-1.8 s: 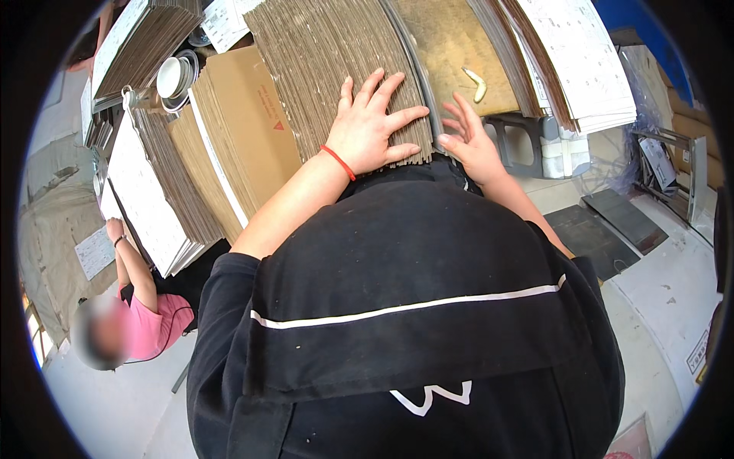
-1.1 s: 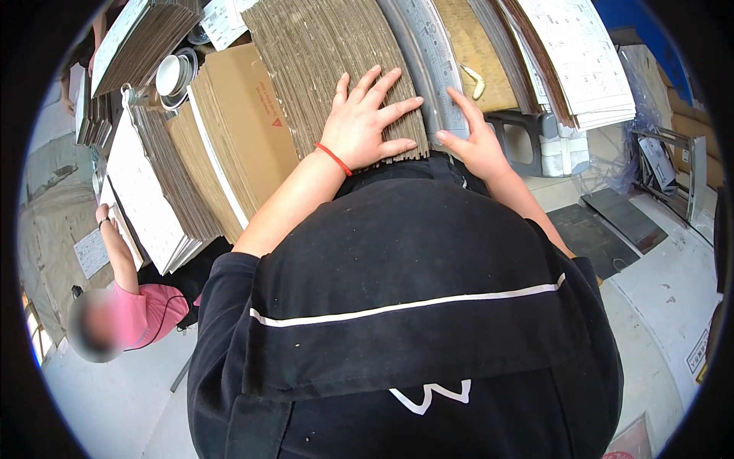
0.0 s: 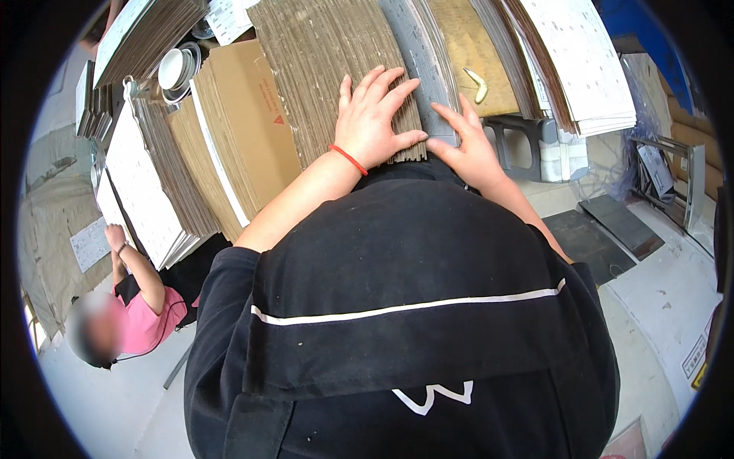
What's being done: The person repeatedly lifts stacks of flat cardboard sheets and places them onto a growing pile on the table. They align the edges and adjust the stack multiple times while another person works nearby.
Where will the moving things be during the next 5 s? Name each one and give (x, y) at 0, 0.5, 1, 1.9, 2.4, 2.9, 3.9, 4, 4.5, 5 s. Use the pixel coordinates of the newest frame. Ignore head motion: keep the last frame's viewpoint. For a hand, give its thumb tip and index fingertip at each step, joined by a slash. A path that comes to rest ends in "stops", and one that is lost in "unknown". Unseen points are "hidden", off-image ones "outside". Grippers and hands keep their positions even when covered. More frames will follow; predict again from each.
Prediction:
thick batch of white printed cardboard sheets: (434, 63) (430, 65) (430, 66) (430, 66) (428, 65) (424, 63) (422, 62) (418, 63) (419, 61) (427, 60)
right hand: (435, 143)/(434, 103) (431, 143)/(436, 100) (419, 151)/(431, 101) (419, 156)/(427, 104) (425, 148)/(430, 95) (428, 149)/(432, 92) (419, 147)/(425, 93) (410, 156)/(418, 96) (410, 158)/(420, 94) (427, 142)/(435, 86)

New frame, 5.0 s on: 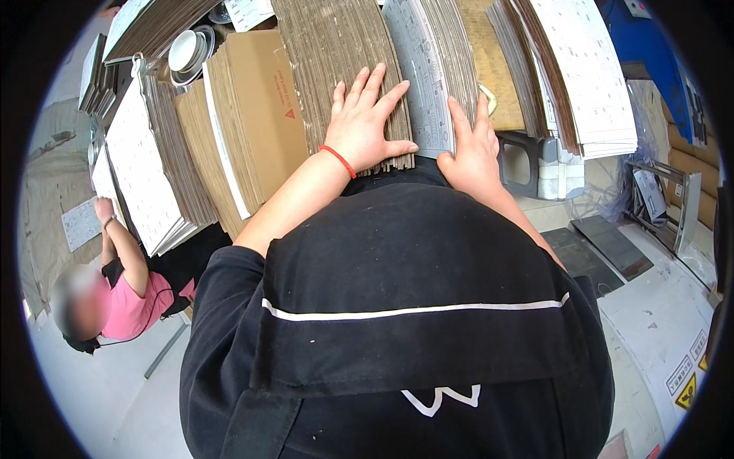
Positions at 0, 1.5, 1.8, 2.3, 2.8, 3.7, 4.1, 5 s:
right hand: (437, 151)/(452, 98) (412, 164)/(439, 98) (427, 157)/(446, 99) (415, 163)/(443, 100) (411, 163)/(439, 98) (421, 162)/(418, 126) (413, 163)/(416, 116) (407, 164)/(418, 121)

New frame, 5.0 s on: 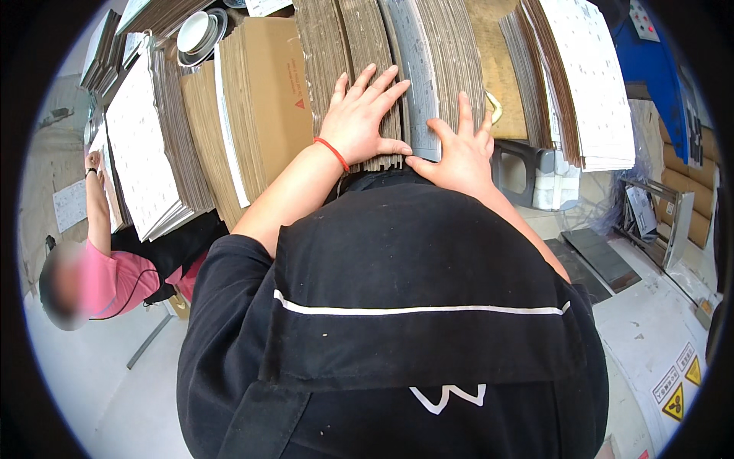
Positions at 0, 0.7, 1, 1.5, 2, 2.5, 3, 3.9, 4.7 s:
left hand: (403, 151)/(407, 81) (411, 138)/(413, 85) (409, 136)/(415, 86) unknown
right hand: (417, 162)/(430, 121) (412, 159)/(424, 118) (412, 161)/(424, 116) (413, 161)/(424, 116) (421, 156)/(440, 99) (414, 162)/(442, 99) (408, 159)/(441, 98) (403, 160)/(437, 97) (401, 160)/(433, 98)

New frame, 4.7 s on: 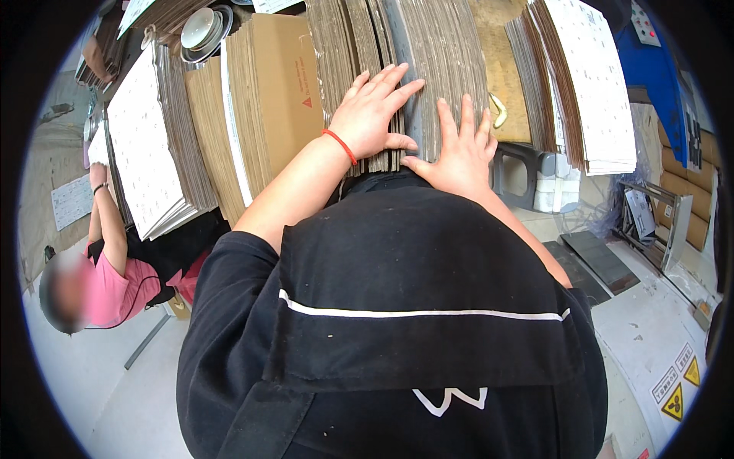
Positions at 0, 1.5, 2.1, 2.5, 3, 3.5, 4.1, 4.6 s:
thick batch of white printed cardboard sheets: (447, 73) (441, 70) (466, 62) (454, 71) (453, 78) stops
left hand: (409, 143)/(421, 82) (398, 143)/(382, 80) (395, 134)/(360, 66) (394, 135)/(347, 68) (390, 133)/(342, 72) unknown
right hand: (410, 161)/(444, 100) (429, 160)/(427, 108) (474, 149)/(484, 105) (481, 123)/(502, 94) (384, 152)/(397, 118) (389, 152)/(406, 117) (391, 151)/(401, 111) (386, 155)/(404, 109)

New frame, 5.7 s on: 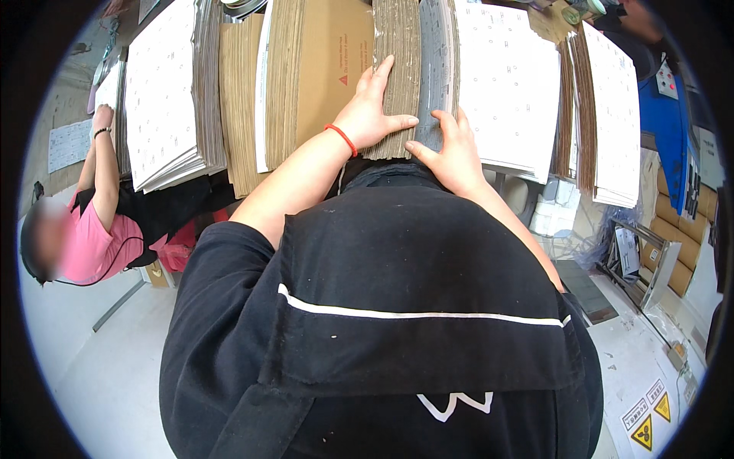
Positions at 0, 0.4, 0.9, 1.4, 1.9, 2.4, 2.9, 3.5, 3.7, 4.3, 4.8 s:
right hand: (408, 147)/(436, 113) (410, 149)/(438, 112) (418, 145)/(440, 105) (406, 145)/(437, 103) (407, 146)/(438, 104) (408, 146)/(438, 104) (412, 146)/(439, 101) (425, 146)/(430, 99) (418, 141)/(424, 106) (397, 149)/(420, 109) (412, 137)/(426, 107)

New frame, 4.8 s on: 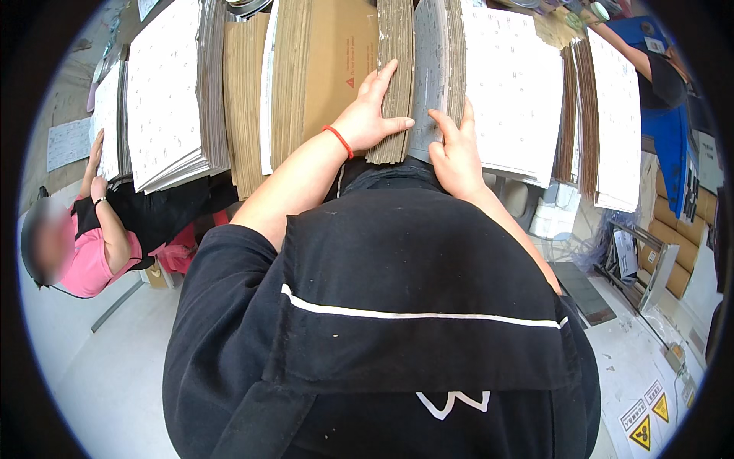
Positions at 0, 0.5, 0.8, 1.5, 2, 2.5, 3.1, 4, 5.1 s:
right hand: (418, 141)/(432, 111) (404, 151)/(430, 112) (418, 146)/(432, 106) (403, 152)/(430, 108) (410, 150)/(435, 98) (425, 144)/(435, 101) (404, 150)/(434, 104) stops

